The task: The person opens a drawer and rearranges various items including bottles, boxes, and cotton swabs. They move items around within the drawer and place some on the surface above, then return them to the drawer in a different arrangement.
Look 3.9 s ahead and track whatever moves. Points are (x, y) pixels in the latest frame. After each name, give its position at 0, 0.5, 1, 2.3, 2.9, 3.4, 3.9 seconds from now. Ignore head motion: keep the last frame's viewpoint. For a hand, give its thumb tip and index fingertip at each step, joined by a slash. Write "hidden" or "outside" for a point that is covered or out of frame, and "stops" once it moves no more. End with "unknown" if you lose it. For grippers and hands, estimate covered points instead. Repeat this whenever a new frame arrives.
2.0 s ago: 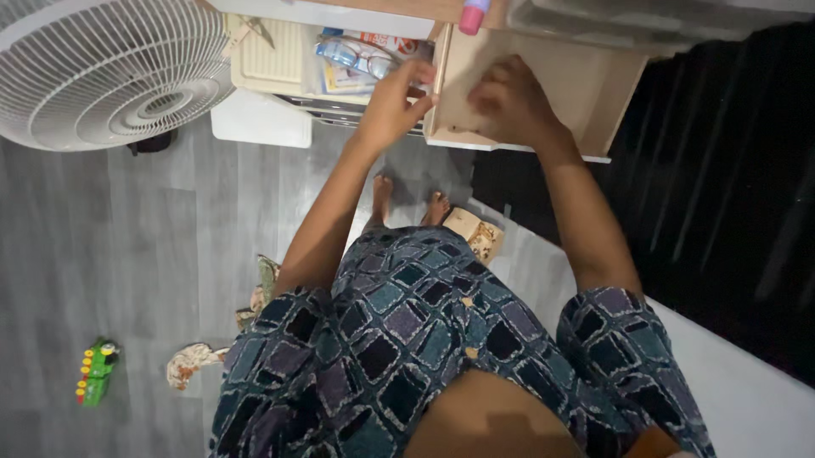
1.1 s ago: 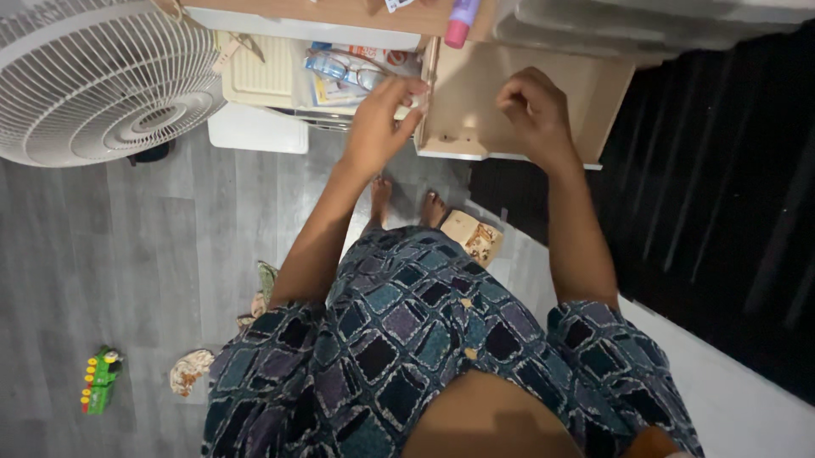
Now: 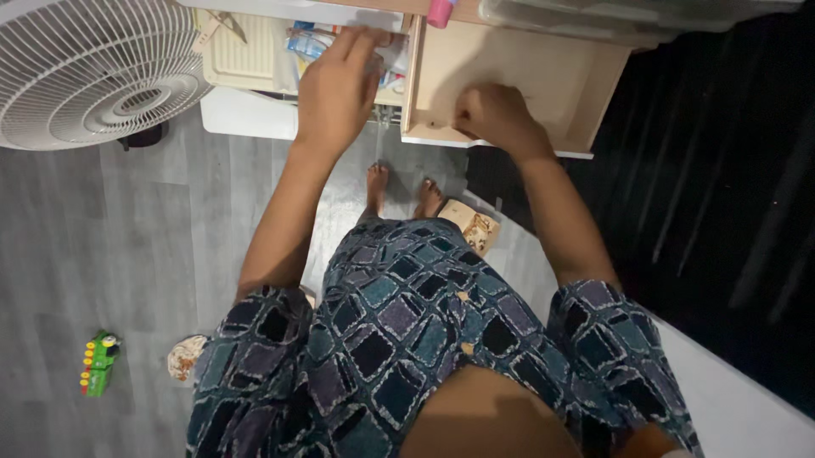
left hand: (375, 75)/(381, 42) (388, 89)/(386, 62) (411, 89)/(424, 70) (514, 5)/outside outside (501, 18)/outside (512, 74)/(517, 31)
right hand: (465, 127)/(470, 123) (467, 104)/(466, 95) (512, 70)/(510, 52) outside outside (562, 27)/(579, 5) (528, 65)/(504, 32)

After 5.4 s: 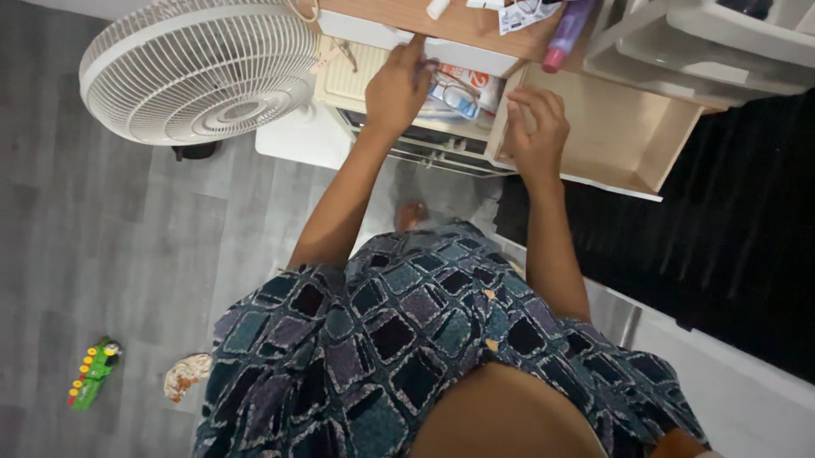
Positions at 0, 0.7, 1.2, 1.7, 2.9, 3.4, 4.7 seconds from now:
wooden drawer with white front: (418, 46) (412, 60) (413, 62) (417, 64) hidden hidden hidden
thin-framed eyeglasses: (451, 93) (451, 93) (451, 93) (451, 93) (451, 93) (451, 93) (289, 123)
left hand: (426, 69)/(422, 31) (411, 92)/(410, 73) (415, 112)/(411, 97) (418, 109)/(417, 95) (389, 139)/(387, 121) (376, 186)/(376, 183) (382, 208)/(387, 207)
right hand: (512, 104)/(514, 98) (518, 109)/(521, 103) (469, 123)/(470, 109) (471, 121)/(474, 110) (467, 125)/(470, 118) (451, 159)/(449, 157) (391, 193)/(387, 179)

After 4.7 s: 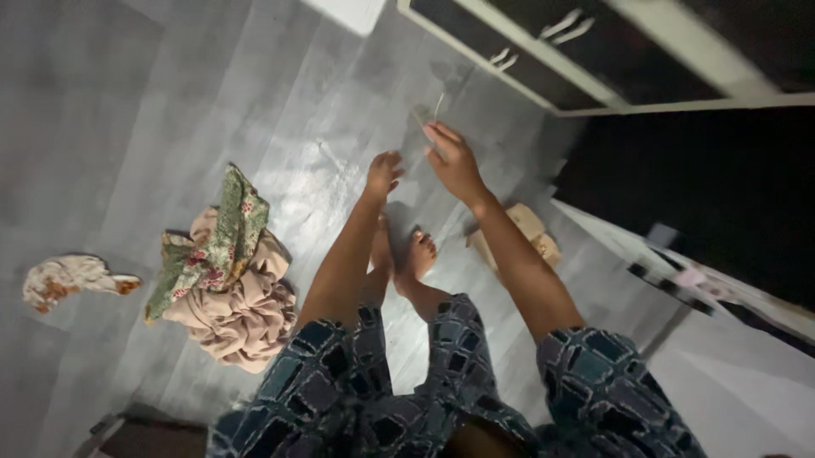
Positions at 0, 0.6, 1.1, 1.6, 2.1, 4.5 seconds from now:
thin-framed eyeglasses: (430, 114) (488, 203) outside outside hidden hidden
left hand: (394, 150)/(398, 148) (441, 181)/(460, 160) (680, 248)/(704, 191) (734, 180)/(774, 153) (726, 162)/(796, 116) (656, 155)/(733, 116)
right hand: (428, 151)/(428, 127) (474, 235)/(482, 202) (739, 242)/outside outside outside unknown

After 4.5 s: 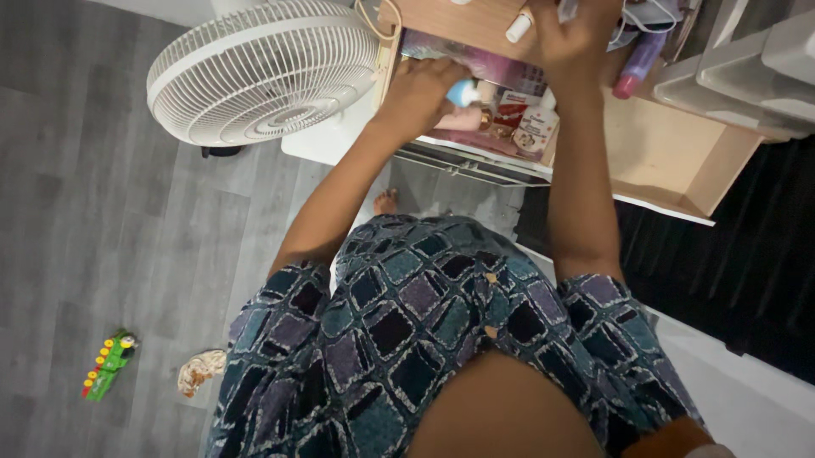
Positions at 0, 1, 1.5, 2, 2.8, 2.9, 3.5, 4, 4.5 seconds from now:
light blue tube: (456, 92) (453, 30) (438, 41) stops
pink tube with gold cap: (456, 120) (456, 120) (456, 120) (451, 135) (394, 37) (397, 45) (449, 42) (448, 36) (443, 52)
yellow tube with green cap: (484, 98) (484, 98) (484, 98) (441, 93) (512, 15) (474, 1) (468, 70) (469, 73) (479, 63)
left hand: (451, 107)/(466, 74) (431, 47)/(432, 18) (450, 124)/(450, 96) (438, 131)/(439, 122) (375, 64)/(372, 28) (389, 76)/(377, 29) (447, 76)/(436, 40) (459, 63)/(439, 24) (453, 46)/(446, 19)

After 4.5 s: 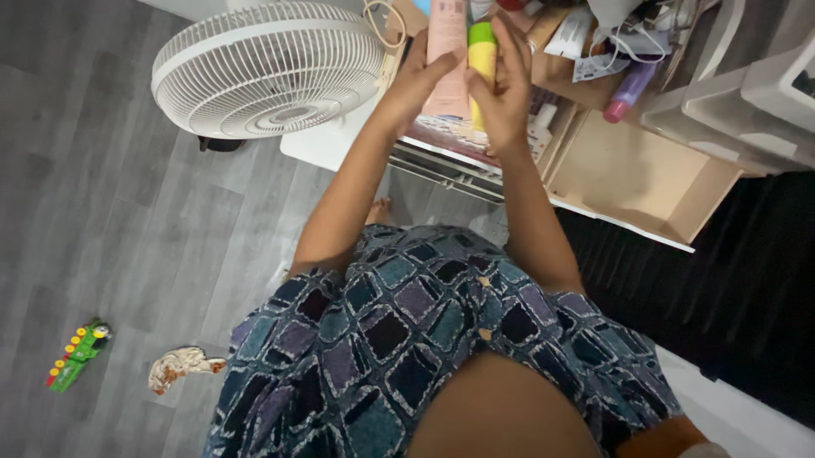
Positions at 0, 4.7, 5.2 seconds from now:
right hand: (477, 70)/(498, 23) (537, 51)/(567, 28) (541, 53)/(569, 29)

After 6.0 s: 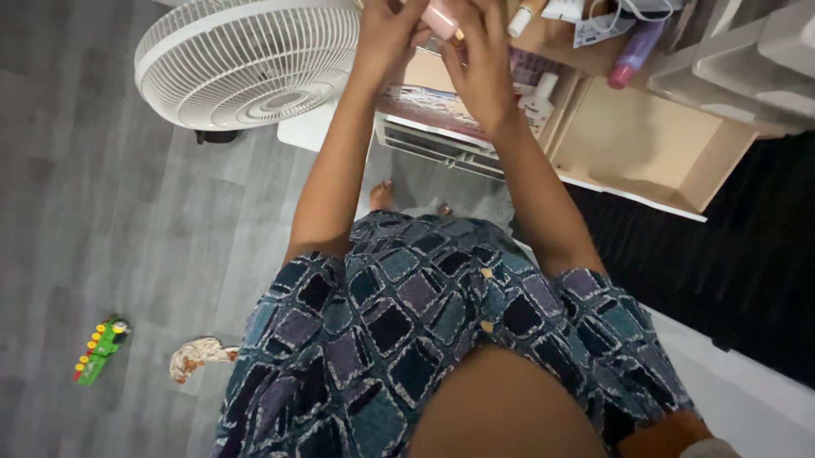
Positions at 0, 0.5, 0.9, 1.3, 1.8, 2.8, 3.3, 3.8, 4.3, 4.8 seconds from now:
pink tube with gold cap: (438, 19) (426, 5) (431, 3) (433, 7) outside outside outside outside hidden hidden
flat pink and purple box: (439, 47) (439, 47) (446, 43) (435, 44) (447, 45) (457, 51) (485, 81) (487, 106) (569, 118) (614, 100)
left hand: outside (414, 13)/(409, 9) (447, 46)/(443, 25) (419, 19)/(405, 12) (414, 27)/(403, 8) (406, 33)/(402, 27) (423, 84)/(429, 53) (432, 93)/(442, 66) (460, 64)/(458, 35) (478, 30)/outside
right hand: (443, 44)/(450, 0) (444, 20)/outside (460, 62)/(464, 36) (450, 43)/(448, 5) (471, 71)/(470, 56) (500, 90)/(496, 56) (504, 114)/(509, 96) (551, 123)/(554, 91) (642, 129)/(627, 121) (671, 125)/(676, 106)

